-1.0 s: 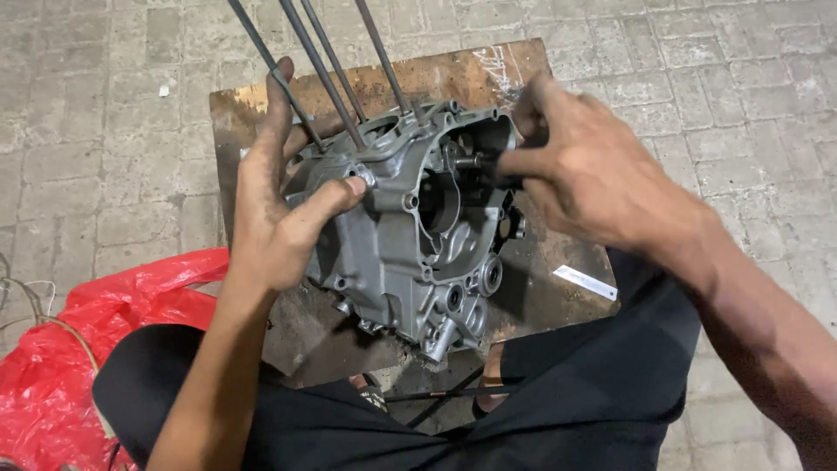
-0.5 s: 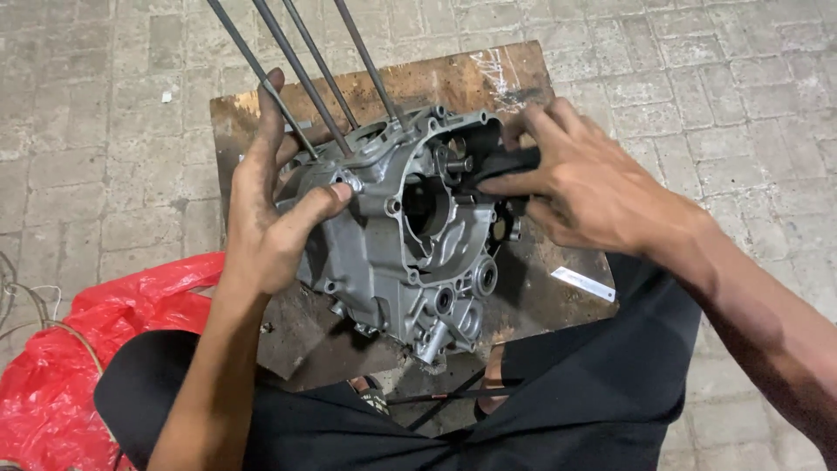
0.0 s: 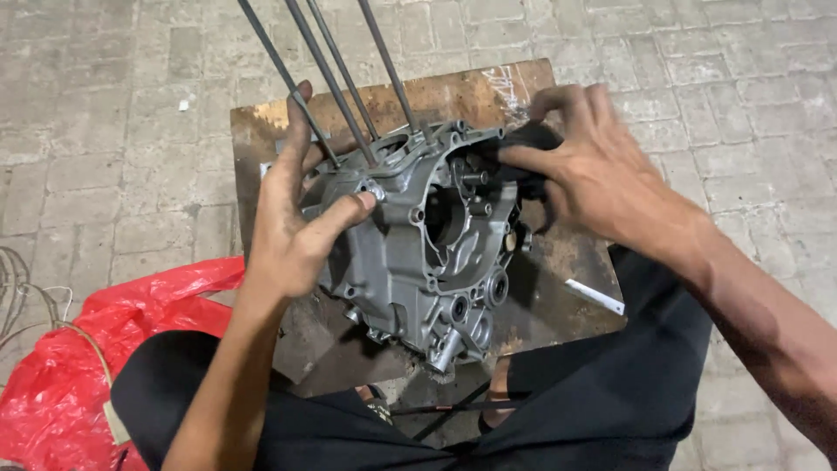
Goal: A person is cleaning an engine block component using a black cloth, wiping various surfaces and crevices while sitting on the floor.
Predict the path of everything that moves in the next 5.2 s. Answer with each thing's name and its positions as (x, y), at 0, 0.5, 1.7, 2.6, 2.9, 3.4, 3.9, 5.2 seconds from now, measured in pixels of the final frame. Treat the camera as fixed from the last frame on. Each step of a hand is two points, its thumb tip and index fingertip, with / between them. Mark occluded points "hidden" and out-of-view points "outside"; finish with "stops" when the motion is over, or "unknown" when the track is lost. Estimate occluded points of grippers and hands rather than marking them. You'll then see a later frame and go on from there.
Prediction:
gray engine crankcase with long studs: (405, 242) (400, 246) (402, 235) (406, 237) (421, 240) (423, 243) (430, 246) (472, 264)
black cloth: (523, 154) (520, 161) (486, 156) (480, 141) (512, 139) (525, 209) (564, 138) (763, 29)
left hand: (362, 196)/(289, 100) (359, 196)/(283, 96) (360, 191)/(294, 85) (371, 196)/(292, 97) (405, 200)/(314, 85) (421, 208)/(324, 87) (432, 226)/(330, 93) (421, 329)/(363, 160)
right hand: (553, 184)/(502, 172) (548, 186)/(501, 165) (496, 160)/(479, 86) (486, 121)/(457, 115) (521, 118)/(511, 104) (565, 191)/(527, 179) (612, 102)/(606, 65) outside

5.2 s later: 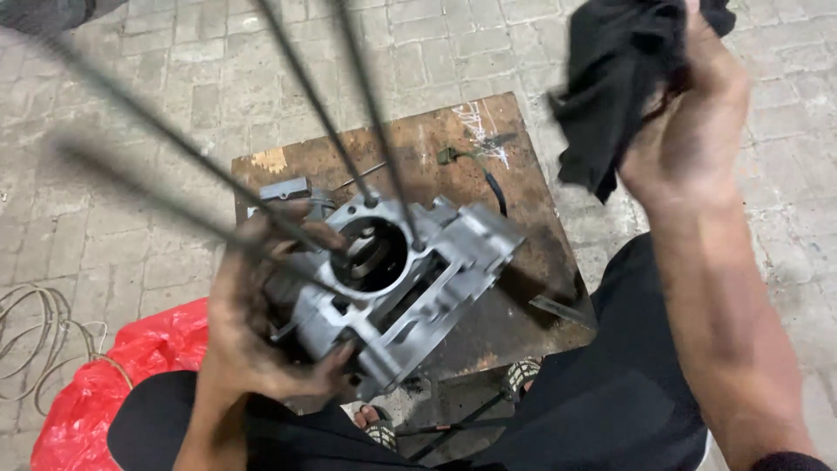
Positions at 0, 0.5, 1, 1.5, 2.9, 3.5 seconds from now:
gray engine crankcase with long studs: (392, 288) (367, 322) (383, 320) (360, 324) (417, 332) (466, 327)
black cloth: (621, 81) (465, 271) (579, 187) (445, 275) (512, 157) (562, 219)
left hand: (351, 344)/(295, 210) (298, 361)/(276, 262) (283, 366)/(267, 310) (277, 348)/(279, 262) (376, 354)/(365, 245) (466, 289)/(491, 212)
right hand: (683, 10)/(650, 9) (452, 317)/(444, 272) (638, 166)/(628, 188) (445, 327)/(442, 260) (550, 137)/(563, 177) (741, 215)/(609, 193)

